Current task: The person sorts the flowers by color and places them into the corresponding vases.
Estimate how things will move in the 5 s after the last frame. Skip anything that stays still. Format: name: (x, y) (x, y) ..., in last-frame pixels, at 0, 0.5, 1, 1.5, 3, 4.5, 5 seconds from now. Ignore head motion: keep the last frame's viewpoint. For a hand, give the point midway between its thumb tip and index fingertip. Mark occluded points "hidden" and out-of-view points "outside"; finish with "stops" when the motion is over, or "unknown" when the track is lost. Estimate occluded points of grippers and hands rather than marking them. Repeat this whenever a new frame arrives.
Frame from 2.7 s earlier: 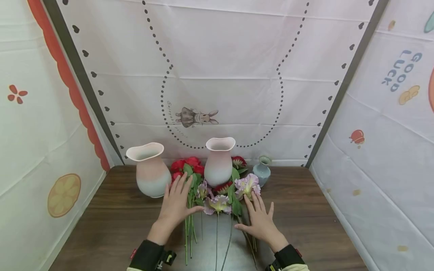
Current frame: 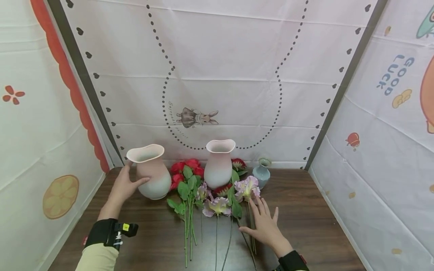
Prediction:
pink-purple flower: (247, 187) (247, 187) (247, 187) (247, 187) (248, 189) (248, 177) (253, 157)
right hand: (236, 211) (237, 212) (238, 211) (243, 204) (241, 206) (244, 196) (249, 176)

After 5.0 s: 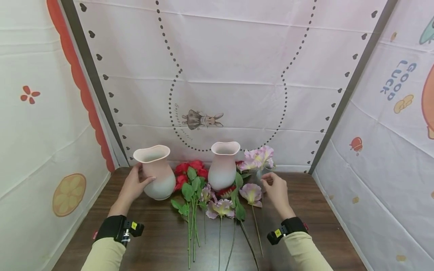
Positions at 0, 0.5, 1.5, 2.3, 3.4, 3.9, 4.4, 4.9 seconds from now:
pink-purple flower: (258, 160) (268, 143) (288, 125) (287, 135) (282, 148) (278, 150) (277, 150) (269, 151)
right hand: (253, 178) (259, 163) (274, 141) (273, 147) (269, 156) (266, 160) (265, 162) (267, 164)

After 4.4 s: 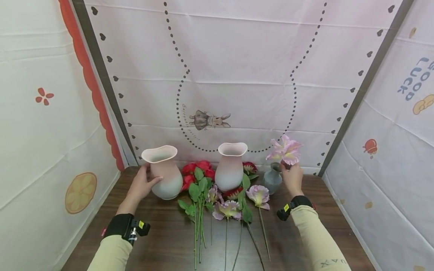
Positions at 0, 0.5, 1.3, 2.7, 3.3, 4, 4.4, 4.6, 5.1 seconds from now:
right hand: (273, 164) (275, 165) (277, 177) (263, 201) (258, 205) (252, 211) stops

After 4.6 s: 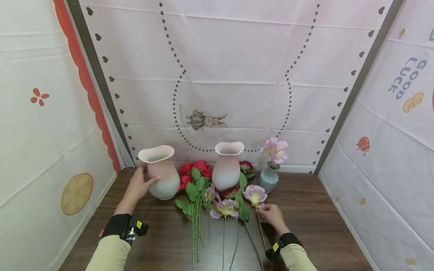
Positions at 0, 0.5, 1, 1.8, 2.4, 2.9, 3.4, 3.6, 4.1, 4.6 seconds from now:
pink-purple flower: (255, 196) (255, 196) (256, 189) (270, 164) (285, 146) (296, 137) (302, 131) (303, 130) (307, 130) (305, 135)
right hand: (249, 211) (249, 211) (250, 207) (257, 182) (268, 162) (275, 154) (279, 146) stops

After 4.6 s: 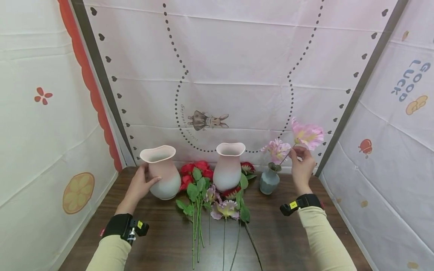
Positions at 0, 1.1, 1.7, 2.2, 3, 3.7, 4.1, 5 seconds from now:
pink-purple flower: (307, 136) (284, 156) (287, 158) stops
right hand: (283, 149) (272, 166) (267, 173) (260, 178) (247, 191) (232, 200) (224, 207) (218, 222)

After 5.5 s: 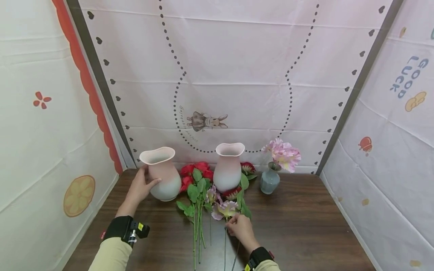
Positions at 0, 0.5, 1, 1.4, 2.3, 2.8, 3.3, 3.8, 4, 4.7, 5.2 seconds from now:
pink-purple flower: (226, 210) (227, 210) (231, 201) (240, 192) (263, 165) (275, 152) (293, 143) (305, 138) (306, 137) (301, 139) (295, 145)
right hand: (219, 224) (220, 223) (224, 217) (229, 207) (248, 180) (258, 166) (274, 154) (283, 149) (285, 147) (283, 147) (278, 152)

